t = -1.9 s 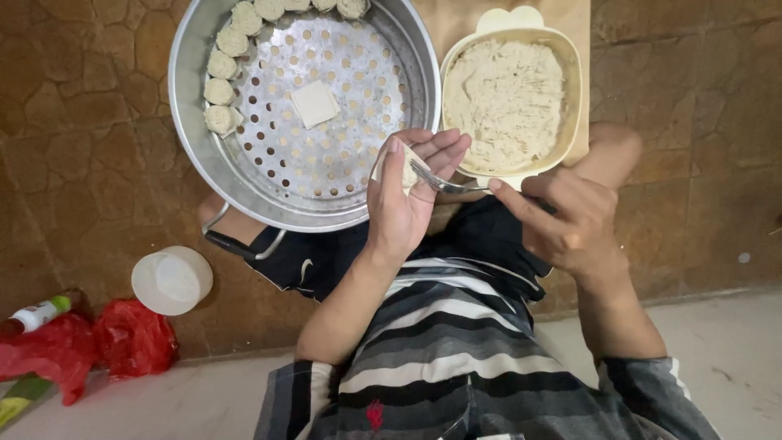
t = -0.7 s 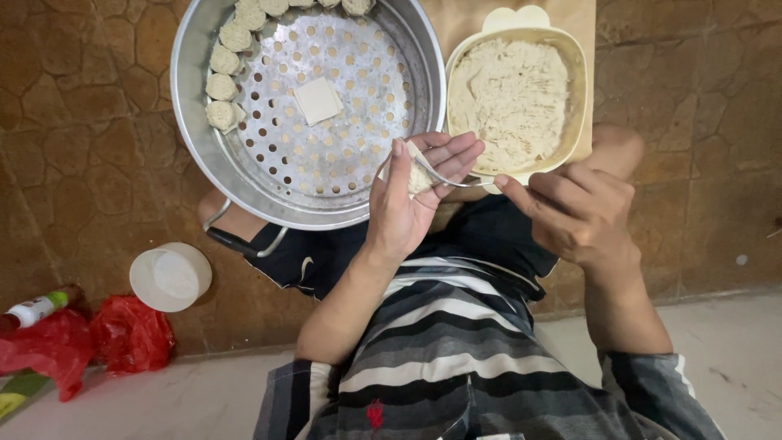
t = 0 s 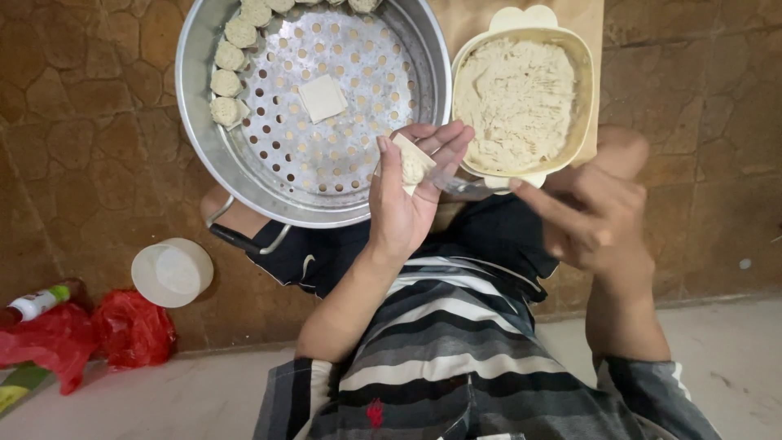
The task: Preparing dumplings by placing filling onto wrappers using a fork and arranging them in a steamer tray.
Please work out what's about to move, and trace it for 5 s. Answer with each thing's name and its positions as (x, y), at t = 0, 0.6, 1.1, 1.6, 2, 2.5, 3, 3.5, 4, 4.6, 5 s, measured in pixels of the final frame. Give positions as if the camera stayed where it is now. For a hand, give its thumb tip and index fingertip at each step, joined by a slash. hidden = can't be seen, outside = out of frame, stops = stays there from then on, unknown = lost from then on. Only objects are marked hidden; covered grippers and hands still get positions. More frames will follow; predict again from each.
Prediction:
metal fork: (484, 191) (483, 178) (490, 176) (472, 183) (470, 183) (481, 178) (467, 188) (482, 183) (495, 178) (483, 190) (491, 178)
left hand: (382, 139)/(431, 129) (398, 146)/(445, 112) (383, 141)/(420, 110) (388, 146)/(421, 105) (396, 155)/(423, 104) (391, 147)/(414, 100) (391, 148)/(418, 106) (396, 146)/(418, 108) (386, 144)/(408, 110) (382, 149)/(405, 107) (383, 144)/(434, 105)
right hand: (540, 186)/(516, 185) (547, 188)/(512, 172) (545, 187)/(523, 171) (537, 198)/(499, 185) (532, 200)/(495, 181) (541, 189)/(506, 173) (531, 195)/(497, 183) (547, 195)/(509, 181) (552, 189)/(521, 173) (537, 198)/(508, 185) (554, 184)/(519, 174)

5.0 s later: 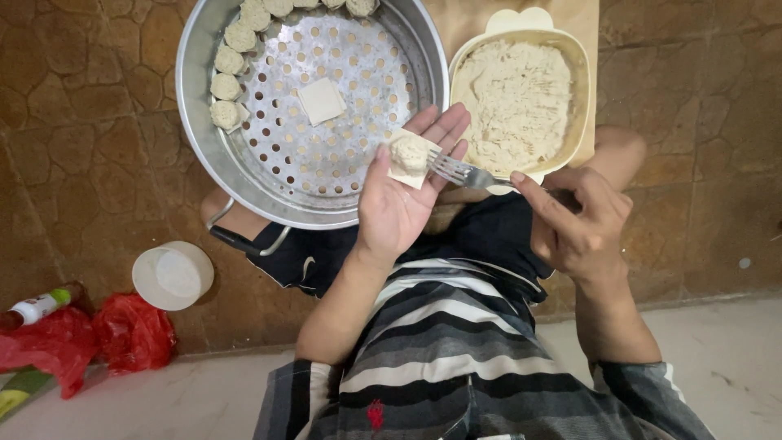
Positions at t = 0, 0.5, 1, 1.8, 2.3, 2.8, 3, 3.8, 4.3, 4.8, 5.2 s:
metal fork: (489, 180) (494, 175) (488, 176) (476, 178) (480, 177) (480, 172) (479, 175) (486, 175) (471, 181) (475, 179) (481, 178)
left hand: (382, 146)/(432, 107) (408, 157)/(436, 109) (407, 153)/(416, 100) (397, 142)/(403, 97) (381, 132)/(400, 102) (389, 148)/(421, 110) (395, 144)/(414, 109) (392, 151)/(412, 115) (385, 139)/(417, 118) stops
right hand: (552, 185)/(517, 175) (558, 184)/(519, 173) (535, 193)/(515, 173) (531, 188)/(506, 176) (548, 185)/(508, 175) (536, 185)/(499, 174) (534, 188)/(501, 176) (544, 188)/(510, 175) (531, 192)/(494, 181) (536, 184)/(497, 176) (544, 185)/(504, 177)

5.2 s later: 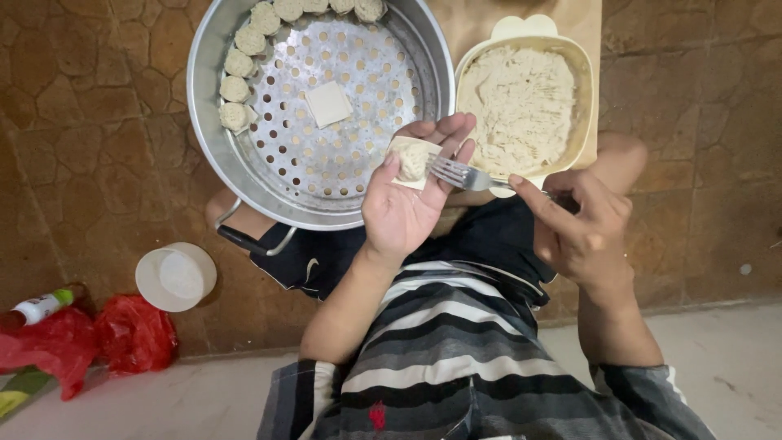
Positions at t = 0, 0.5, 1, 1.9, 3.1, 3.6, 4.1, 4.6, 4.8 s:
metal fork: (487, 182) (485, 180) (494, 169) (486, 188) (484, 187) (477, 192) (484, 193) (465, 197) (470, 196)
left hand: (390, 147)/(424, 126) (386, 143)/(428, 124) (403, 146)/(447, 121) (398, 142)/(437, 124) (393, 144)/(428, 119) (399, 133)/(430, 134) (413, 157)/(435, 106) (407, 148)/(425, 115) (409, 149)/(421, 101)
right hand: (551, 191)/(511, 181) (545, 190)/(505, 178) (554, 176)/(524, 165) (539, 194)/(522, 182) (541, 197)/(505, 184) (537, 199)/(502, 185) (543, 201)/(509, 188) (524, 203)/(488, 191) (527, 204)/(492, 190)

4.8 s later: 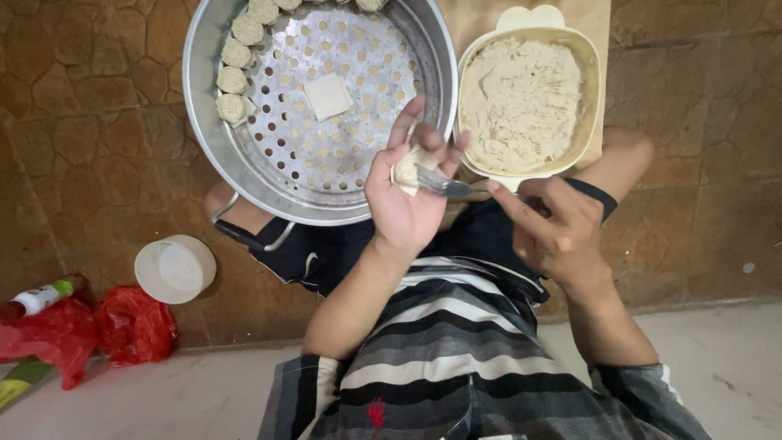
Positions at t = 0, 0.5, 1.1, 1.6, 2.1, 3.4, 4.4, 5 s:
left hand: (407, 144)/(419, 93) (409, 130)/(445, 121) (407, 140)/(420, 106) (414, 137)/(448, 123) (407, 137)/(416, 111) (399, 147)/(407, 117) (404, 150)/(407, 123) (392, 124)/(441, 102)
right hand: (528, 199)/(492, 185) (534, 194)/(493, 185) (534, 195)/(496, 182) (531, 192)/(493, 183) (526, 206)/(487, 190) (517, 210)/(480, 191) (510, 206)/(474, 187) (534, 208)/(501, 185)

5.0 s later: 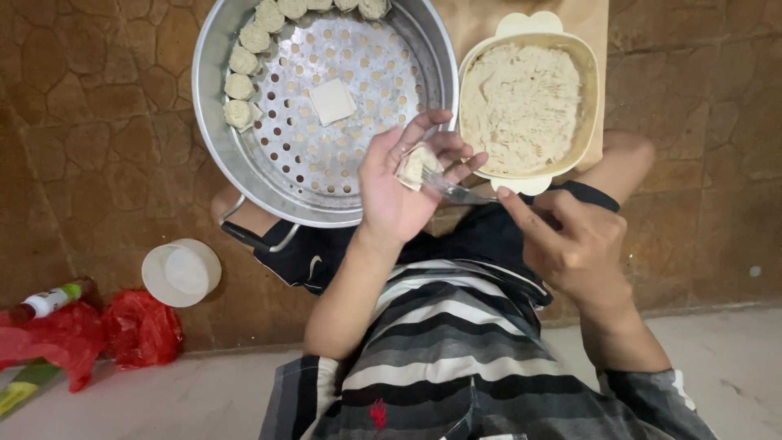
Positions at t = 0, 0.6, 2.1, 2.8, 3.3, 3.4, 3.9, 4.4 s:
left hand: (395, 128)/(443, 107) (409, 153)/(415, 114) (403, 148)/(403, 120) (414, 146)/(421, 118) (405, 143)/(409, 126) (406, 143)/(410, 125) (407, 136)/(409, 120) (412, 125)/(438, 106)
right hand: (535, 212)/(502, 189) (528, 215)/(489, 193) (520, 212)/(493, 199) (539, 210)/(503, 189) (524, 213)/(495, 193) (527, 214)/(499, 195) (519, 206)/(491, 191) (537, 205)/(496, 188)

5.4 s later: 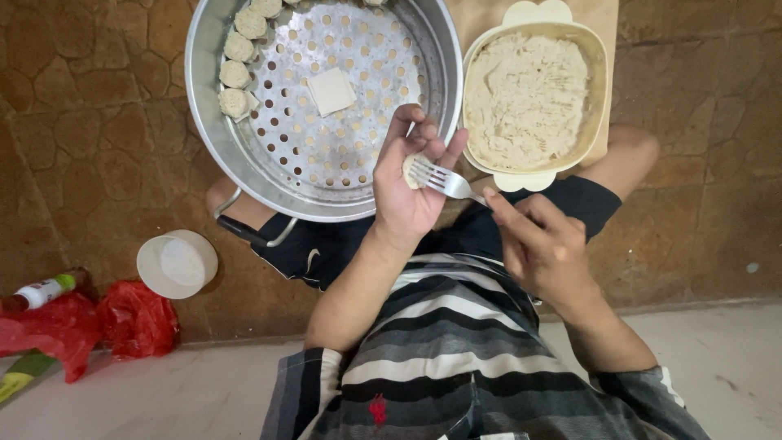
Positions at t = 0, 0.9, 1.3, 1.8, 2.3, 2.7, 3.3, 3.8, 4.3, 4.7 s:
metal fork: (469, 192) (485, 191) (473, 197) (471, 191) (486, 195) (483, 194) (475, 202) (478, 199) (480, 197) (485, 194)
left hand: (417, 137)/(415, 115) (398, 113)/(440, 82) (404, 138)/(407, 107) (418, 139)/(418, 112) (407, 135)/(403, 113) (416, 117)/(443, 95) (410, 134)/(415, 113) (411, 136)/(414, 119) (407, 137)/(407, 113) (408, 127)/(428, 97)
right hand: (508, 208)/(482, 191) (544, 205)/(513, 183) (526, 208)/(495, 189) (508, 209)/(485, 192) (524, 209)/(500, 193) (534, 208)/(508, 188) (526, 216)/(497, 197) (514, 216)/(495, 201) (517, 214)/(499, 203) (539, 202)/(508, 187)

